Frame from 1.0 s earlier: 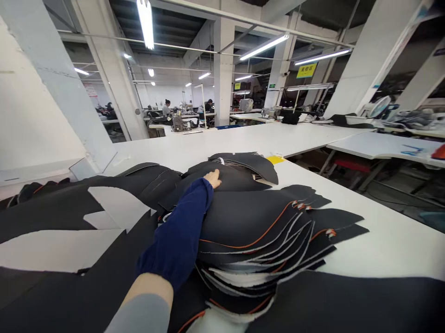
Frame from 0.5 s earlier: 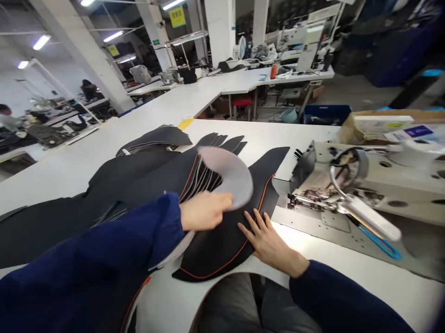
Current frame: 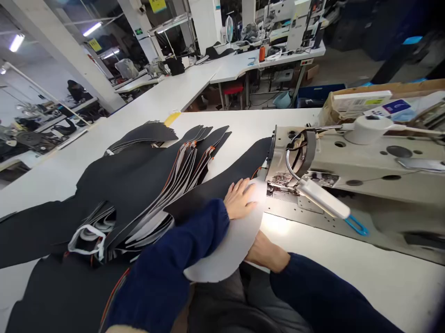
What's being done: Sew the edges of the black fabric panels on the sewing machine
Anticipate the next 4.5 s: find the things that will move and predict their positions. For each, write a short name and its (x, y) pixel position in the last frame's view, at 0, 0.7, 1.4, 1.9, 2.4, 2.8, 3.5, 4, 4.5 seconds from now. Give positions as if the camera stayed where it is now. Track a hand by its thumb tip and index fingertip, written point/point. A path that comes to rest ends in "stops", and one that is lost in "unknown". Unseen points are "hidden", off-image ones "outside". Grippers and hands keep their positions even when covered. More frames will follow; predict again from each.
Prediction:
black fabric panel with orange piping: (219, 190) (235, 188) (235, 183) (234, 185) (231, 192) (233, 186) (232, 177) (233, 169) (231, 165)
grey curved fabric piece: (229, 242) (224, 250) (230, 244) (227, 254) (233, 255) (243, 213) (250, 191) (249, 187) (251, 177)
left hand: (254, 205)/(254, 188) (261, 204)/(264, 199) (266, 200)/(268, 194) (275, 213)/(268, 198) (262, 227)/(264, 218) (264, 228)/(263, 219) (264, 217)/(265, 212) (263, 215)/(264, 211) (264, 211)/(267, 209)
right hand: (238, 243)/(230, 240) (245, 252)/(243, 243) (250, 250)/(248, 241) (253, 258)/(252, 247) (249, 287)/(246, 263) (259, 264)/(255, 249) (258, 250)/(251, 235) (258, 242)/(251, 233) (257, 236)/(252, 228)

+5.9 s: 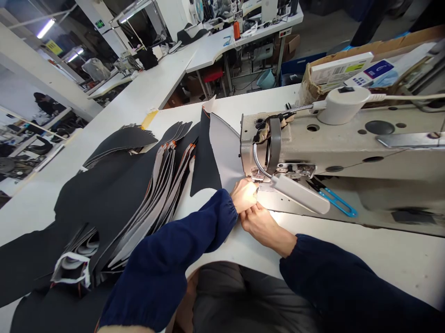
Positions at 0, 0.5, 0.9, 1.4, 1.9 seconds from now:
black fabric panel with orange piping: (205, 159) (204, 165) (204, 168) stops
left hand: (252, 193)/(254, 194) (252, 198)/(254, 197) (254, 203)/(253, 199) (242, 203)/(248, 197) (247, 204)/(250, 198)
right hand: (252, 215)/(244, 210) (252, 214)/(247, 208) (253, 213)/(248, 204) (257, 208)/(251, 201) (262, 206)/(257, 205)

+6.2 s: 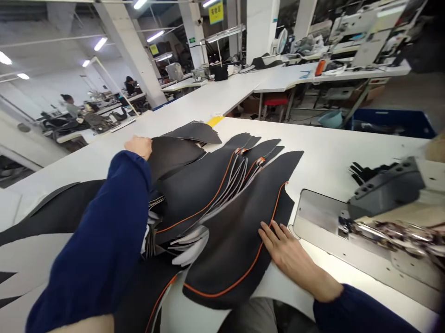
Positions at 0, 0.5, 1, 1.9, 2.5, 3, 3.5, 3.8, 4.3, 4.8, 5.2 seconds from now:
black fabric panel with orange piping: (236, 236) (269, 238) (290, 215) (290, 215) (294, 215) (292, 222) (290, 221) (287, 214) (288, 208) (290, 197) (294, 190)
grey curved fabric piece: (172, 155) (280, 266) (263, 320) (284, 299) (291, 297) (297, 286) (305, 249) (308, 239) (311, 232) (313, 226) (318, 217)
left hand: (151, 141)/(148, 144) (289, 307)/(281, 307) (314, 246)/(312, 224) (332, 245)/(333, 240) (340, 246)/(342, 243) (340, 299)/(341, 272) (340, 290)/(340, 269) (340, 293)/(337, 279) (337, 285)/(336, 271) (336, 277)/(335, 269) (331, 268)/(334, 259)
right hand: (275, 245)/(260, 231) (296, 290)/(288, 268) (307, 304)/(299, 283) (317, 298)/(309, 293) (327, 298)/(317, 290) outside/(311, 326) outside/(317, 310) (330, 326)/(319, 300) (330, 322)/(319, 293) (329, 311)/(319, 298) (324, 299)/(316, 289)

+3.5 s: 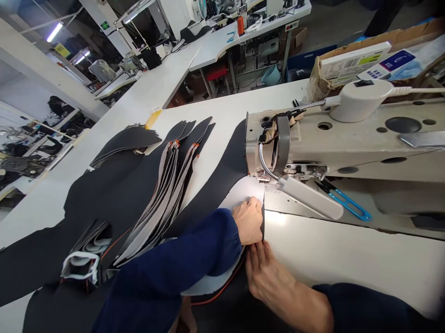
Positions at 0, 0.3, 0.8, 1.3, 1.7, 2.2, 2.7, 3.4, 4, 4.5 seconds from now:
black fabric panel with orange piping: (219, 190) (217, 184) (215, 179) (215, 169) (215, 162) (212, 159) (209, 158) (208, 162) stops
grey curved fabric piece: (233, 208) (236, 198) (237, 191) (237, 186) (238, 176) (236, 169) (233, 162) (230, 158) (231, 155) (231, 154)
left hand: (255, 229)/(258, 212) (255, 231)/(257, 220) (253, 226)/(256, 214) (253, 220)/(255, 213) (249, 214)/(254, 205) (251, 211)/(253, 209) (257, 197)/(259, 202) (256, 202)/(258, 201) (245, 208)/(253, 202) (251, 202)/(256, 199)
right hand: (252, 273)/(245, 250) (256, 257)/(249, 241) (254, 254)/(246, 237) (253, 246)/(247, 240) (247, 240)/(244, 235) (249, 237)/(246, 240) (251, 220)/(245, 216) (253, 218)/(248, 211) (257, 214)/(252, 202) (270, 212)/(262, 204)

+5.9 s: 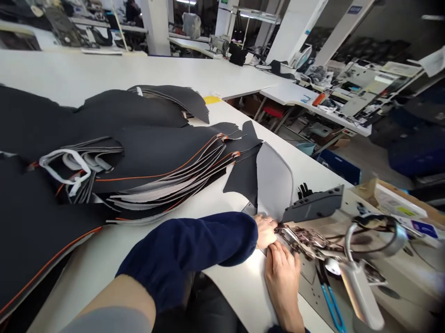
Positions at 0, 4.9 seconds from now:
left hand: (271, 240)/(268, 239) (150, 89)/(150, 88)

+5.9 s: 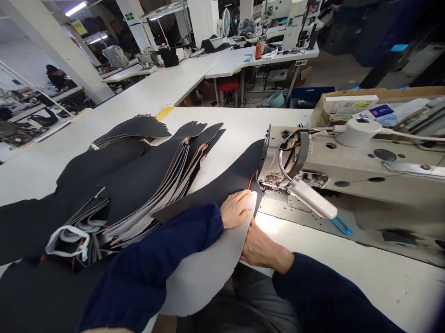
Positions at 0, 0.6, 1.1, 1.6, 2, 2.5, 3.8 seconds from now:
black fabric panel with orange piping: (219, 191) (227, 183) (229, 181) (227, 185) (222, 193) (225, 185) (224, 170)
grey curved fabric piece: (209, 264) (215, 248) (221, 245) (218, 253) (223, 239) (236, 210) (241, 185)
left hand: (250, 209)/(256, 196) (253, 203)/(260, 195) (258, 202)/(264, 193) (256, 222)/(261, 199) (247, 237)/(255, 215) (252, 226)/(257, 204) (254, 218)/(255, 210)
right hand: (235, 250)/(232, 240) (239, 253)/(238, 241) (244, 247)/(239, 234) (242, 263)/(238, 250) (240, 289)/(235, 263) (245, 261)/(239, 239) (250, 241)/(245, 230)

